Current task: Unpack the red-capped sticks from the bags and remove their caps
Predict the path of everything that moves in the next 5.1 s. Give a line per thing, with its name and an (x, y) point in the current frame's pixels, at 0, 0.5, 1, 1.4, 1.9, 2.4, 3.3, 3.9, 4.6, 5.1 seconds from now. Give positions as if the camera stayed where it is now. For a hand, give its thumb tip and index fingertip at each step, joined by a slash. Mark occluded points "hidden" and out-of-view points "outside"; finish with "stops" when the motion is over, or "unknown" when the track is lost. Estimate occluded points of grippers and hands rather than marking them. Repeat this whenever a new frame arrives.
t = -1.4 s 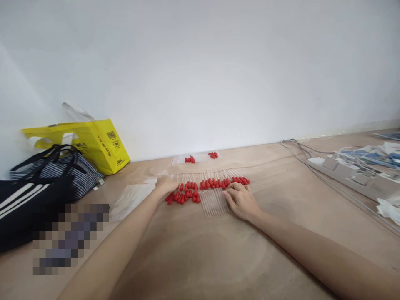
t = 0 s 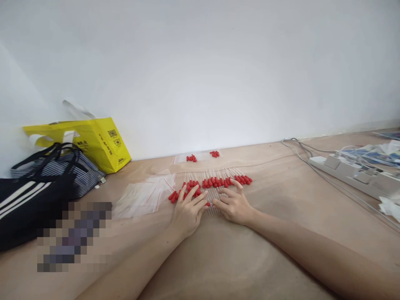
red rubber cap: (208, 204) (207, 210) (199, 209) (175, 193) hidden hidden hidden hidden hidden hidden
clear glass stick: (213, 206) (213, 211) (227, 192) (229, 197) (228, 201) hidden hidden hidden hidden hidden
red rubber cap: (184, 185) (184, 185) (184, 185) (184, 185) (184, 185) (184, 185) (206, 207) (207, 211) (190, 208) (170, 193)
clear glass stick: hidden hidden (184, 177) (184, 177) (184, 177) (193, 186) (212, 207) (213, 212) (226, 200) (230, 196)
left hand: (206, 205)/(210, 203) (202, 210)/(206, 213) (193, 210)/(197, 208) (175, 196)/(178, 189) (176, 191)/(172, 191) (184, 182)/(179, 183) (200, 209)/(202, 210) (204, 212)/(209, 211) (191, 210)/(196, 210) (177, 191)/(174, 187)
right hand: (217, 203)/(214, 204) (217, 208)/(214, 210) (230, 192)/(227, 193) (237, 194)/(229, 195) (229, 196)/(224, 197) (238, 187)/(232, 187) (218, 206)/(210, 204) (214, 210)/(212, 211) (227, 201)/(225, 202) (234, 193)/(228, 190)

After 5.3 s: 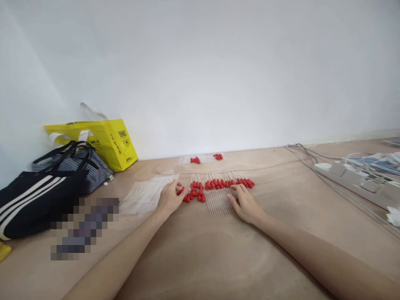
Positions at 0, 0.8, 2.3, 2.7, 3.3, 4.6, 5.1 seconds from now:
red rubber cap: (192, 186) (192, 186) (209, 210) (210, 213) (184, 194) hidden hidden
clear glass stick: (191, 178) (191, 178) (215, 211) (216, 214) (234, 196) hidden hidden
red rubber cap: hidden hidden (195, 184) (195, 184) (195, 184) (188, 178) (200, 198)
clear glass stick: hidden hidden hidden (195, 176) (195, 176) (190, 169) (214, 197)
left hand: (188, 189)/(182, 189) (191, 178)/(189, 181) (204, 209)/(211, 209) (202, 212)/(214, 211) (182, 198)/(186, 193) (193, 172)/(191, 170) (200, 202)/(200, 204)
right hand: (231, 196)/(229, 190) (235, 189)/(233, 187) (223, 207)/(215, 210) (223, 211)/(216, 213) (240, 193)/(233, 192) (238, 188)/(238, 192) (229, 200)/(226, 187)

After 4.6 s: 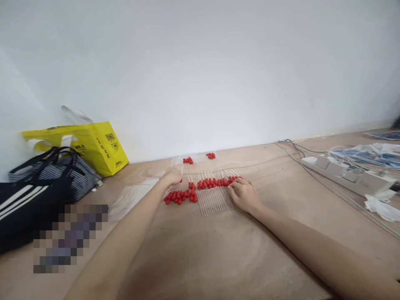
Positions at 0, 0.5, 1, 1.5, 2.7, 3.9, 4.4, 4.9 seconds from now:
red rubber cap: (181, 180) (191, 199) (201, 206) (202, 208) (185, 203) hidden hidden hidden
clear glass stick: (182, 171) (205, 198) (208, 205) (208, 208) (221, 197) (224, 199) hidden hidden
red rubber cap: (191, 185) (191, 185) (191, 185) (191, 185) (191, 185) (191, 185) (186, 181) (182, 178)
clear glass stick: hidden hidden (188, 178) (188, 178) (188, 178) (188, 178) (185, 173) (183, 169)
left hand: (185, 173)/(183, 171) (191, 203)/(192, 205) (199, 208)/(200, 206) (200, 208)/(205, 203) (184, 203)/(187, 204) (181, 189)/(177, 187) (190, 176)/(187, 179) (187, 168)/(185, 168)
right hand: (230, 187)/(229, 191) (220, 199)/(217, 187) (213, 205)/(205, 202) (210, 209)/(204, 204) (222, 196)/(219, 194) (226, 192)/(225, 193) (230, 186)/(231, 196) (230, 187)/(231, 195)

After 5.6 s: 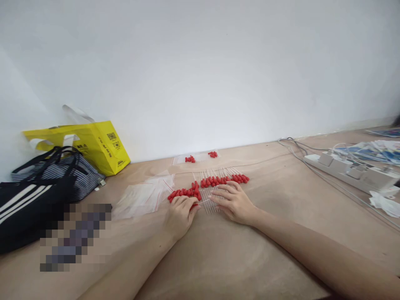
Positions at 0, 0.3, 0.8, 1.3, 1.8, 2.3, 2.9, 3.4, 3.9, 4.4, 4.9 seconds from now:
red rubber cap: (195, 206) (202, 205) (205, 205) (205, 209) (204, 211) (191, 203) (172, 191) hidden hidden hidden hidden
clear glass stick: (205, 201) (209, 204) (211, 206) (211, 209) (210, 210) (225, 193) (233, 193) (231, 197) hidden hidden hidden
red rubber cap: hidden hidden hidden hidden hidden (195, 183) (195, 183) (195, 183) (193, 184) (189, 185) (205, 206)
clear glass stick: hidden hidden hidden hidden hidden hidden (194, 175) (194, 175) (199, 183) (205, 192) (213, 203)
left hand: (198, 205)/(198, 204) (205, 206)/(205, 202) (205, 206)/(209, 201) (201, 208)/(203, 210) (196, 209)/(202, 212) (191, 204)/(193, 206) (176, 190)/(177, 183) (191, 180)/(187, 187) (197, 181)/(193, 179) (190, 181)/(189, 184) (209, 205)/(207, 207)
right hand: (217, 206)/(209, 200) (216, 203)/(207, 202) (216, 204)/(209, 204) (216, 207)/(211, 208) (217, 208)/(212, 210) (228, 195)/(224, 196) (237, 192)/(233, 191) (233, 191)/(230, 190) (234, 190)/(230, 188) (234, 189)/(228, 186) (216, 208)/(212, 200)

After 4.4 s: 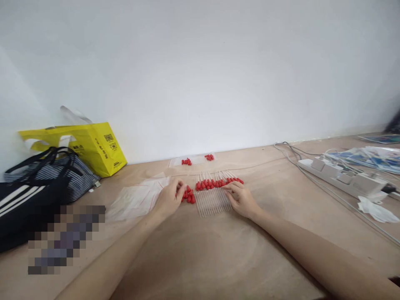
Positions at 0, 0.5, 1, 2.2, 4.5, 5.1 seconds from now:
red rubber cap: (184, 187) (198, 209) (200, 210) (187, 206) hidden hidden
clear glass stick: (200, 195) (207, 207) (207, 211) (225, 194) hidden hidden
red rubber cap: (198, 186) (198, 186) (198, 186) (198, 186) hidden (198, 208)
clear glass stick: hidden hidden hidden (196, 177) hidden (206, 205)
left hand: (184, 184)/(184, 187) (203, 208)/(201, 210) (200, 211)/(206, 206) (186, 207)/(194, 208) unknown
right hand: (228, 192)/(222, 190) (209, 211)/(205, 203) (209, 211)/(204, 208) (225, 196)/(223, 197) (233, 184)/(231, 187) (210, 211)/(205, 203)

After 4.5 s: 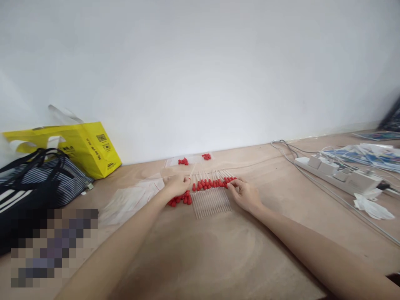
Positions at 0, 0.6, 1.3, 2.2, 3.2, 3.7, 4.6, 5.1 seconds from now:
red rubber cap: hidden (194, 210) (199, 212) (172, 193) hidden hidden hidden hidden
clear glass stick: hidden (203, 207) (205, 212) (234, 194) (226, 199) hidden hidden hidden
red rubber cap: (194, 187) (194, 187) (194, 187) (194, 187) (194, 187) (194, 187) (188, 201) (193, 210)
clear glass stick: hidden hidden hidden (194, 179) (194, 179) (194, 179) (201, 198) (202, 208)
right hand: (230, 185)/(228, 187) (207, 213)/(201, 205) (207, 212)/(205, 212) (239, 192)/(233, 194) (226, 193)/(224, 195) (232, 186)/(231, 191) (224, 194)/(222, 189) (208, 212)/(201, 206)

